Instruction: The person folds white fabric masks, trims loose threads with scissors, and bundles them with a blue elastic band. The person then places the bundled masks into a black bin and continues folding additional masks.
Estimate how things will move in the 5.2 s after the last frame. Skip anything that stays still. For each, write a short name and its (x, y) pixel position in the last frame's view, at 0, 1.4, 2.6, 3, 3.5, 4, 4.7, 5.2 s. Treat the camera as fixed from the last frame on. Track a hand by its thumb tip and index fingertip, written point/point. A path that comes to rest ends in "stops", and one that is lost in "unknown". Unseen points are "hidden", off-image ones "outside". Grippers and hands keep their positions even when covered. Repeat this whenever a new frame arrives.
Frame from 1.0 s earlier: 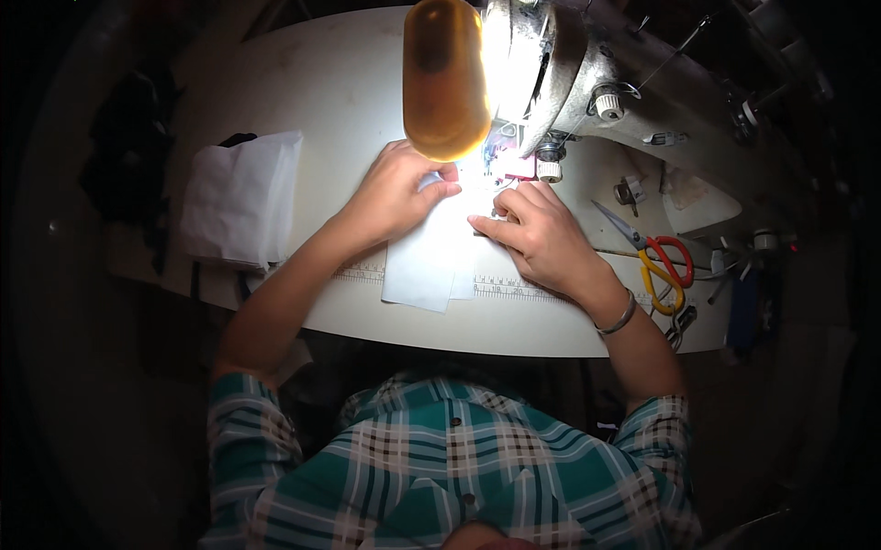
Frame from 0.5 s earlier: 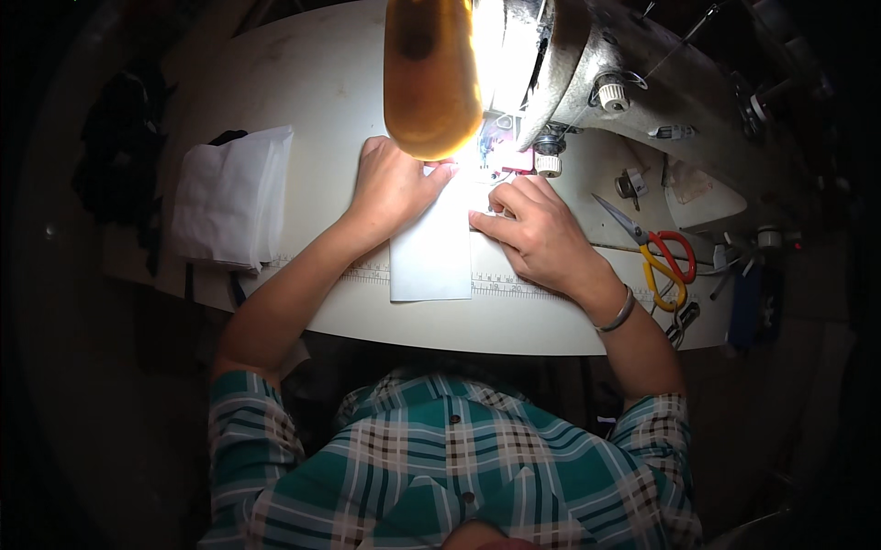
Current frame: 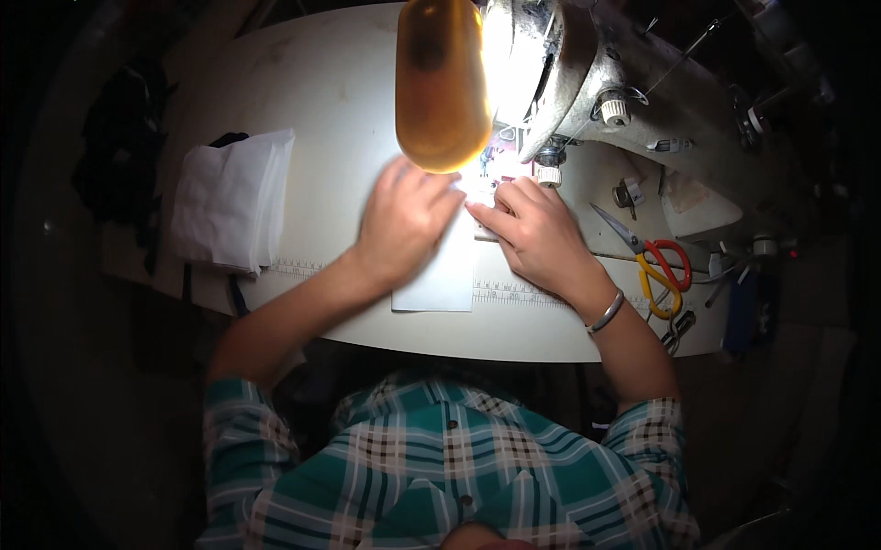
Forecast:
folded white fabric piece: (439, 250) (460, 246) (463, 196) (457, 186) hidden hidden (431, 116) (456, 92)
left hand: (455, 201)/(457, 187) (463, 216)/(474, 198) (462, 261)/(473, 240) (466, 247)/(474, 219) (469, 234)/(474, 202) (471, 219)/(466, 184) (457, 170)/(461, 164) (454, 135)/(464, 107)
right hand: (501, 224)/(477, 209) (516, 214)/(493, 195) (513, 222)/(491, 208) (512, 221)/(490, 209) (514, 217)/(496, 203) (514, 214)/(496, 192) (515, 218)/(502, 196) (520, 214)/(505, 193)

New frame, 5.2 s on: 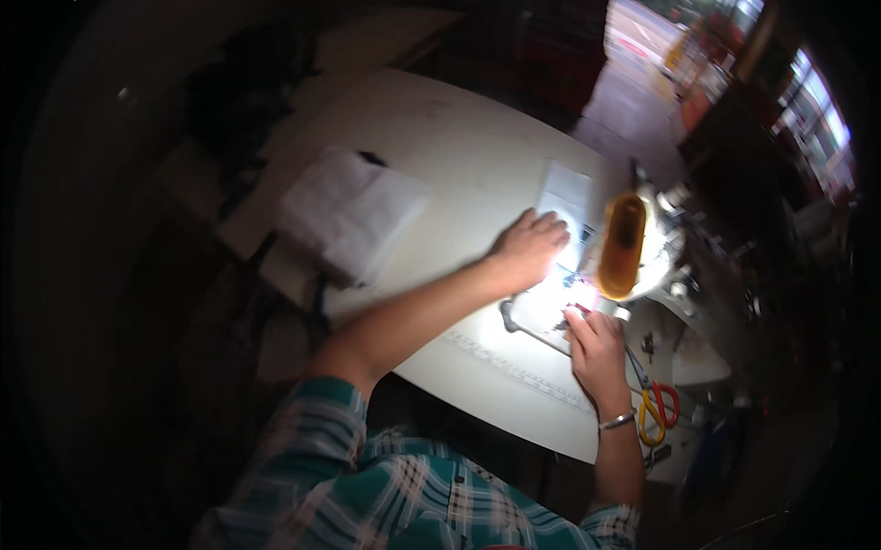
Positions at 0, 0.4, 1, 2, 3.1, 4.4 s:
folded white fabric piece: (567, 224) (554, 211) (554, 211) (554, 211) hidden hidden
stack of white fabric pieces: (350, 213) (355, 204) (386, 245) (382, 218) stops
left hand: (547, 255)/(563, 236) (403, 252)/(380, 186) (340, 271)/(373, 263) (336, 169)/(329, 164) (496, 300)/(486, 282) (536, 286)/(533, 280)
right hand: (573, 334)/(569, 314) (568, 331)/(560, 315) (432, 217)/(421, 171) (426, 349)/(434, 284) (573, 334)/(570, 324) (561, 336)/(554, 316)

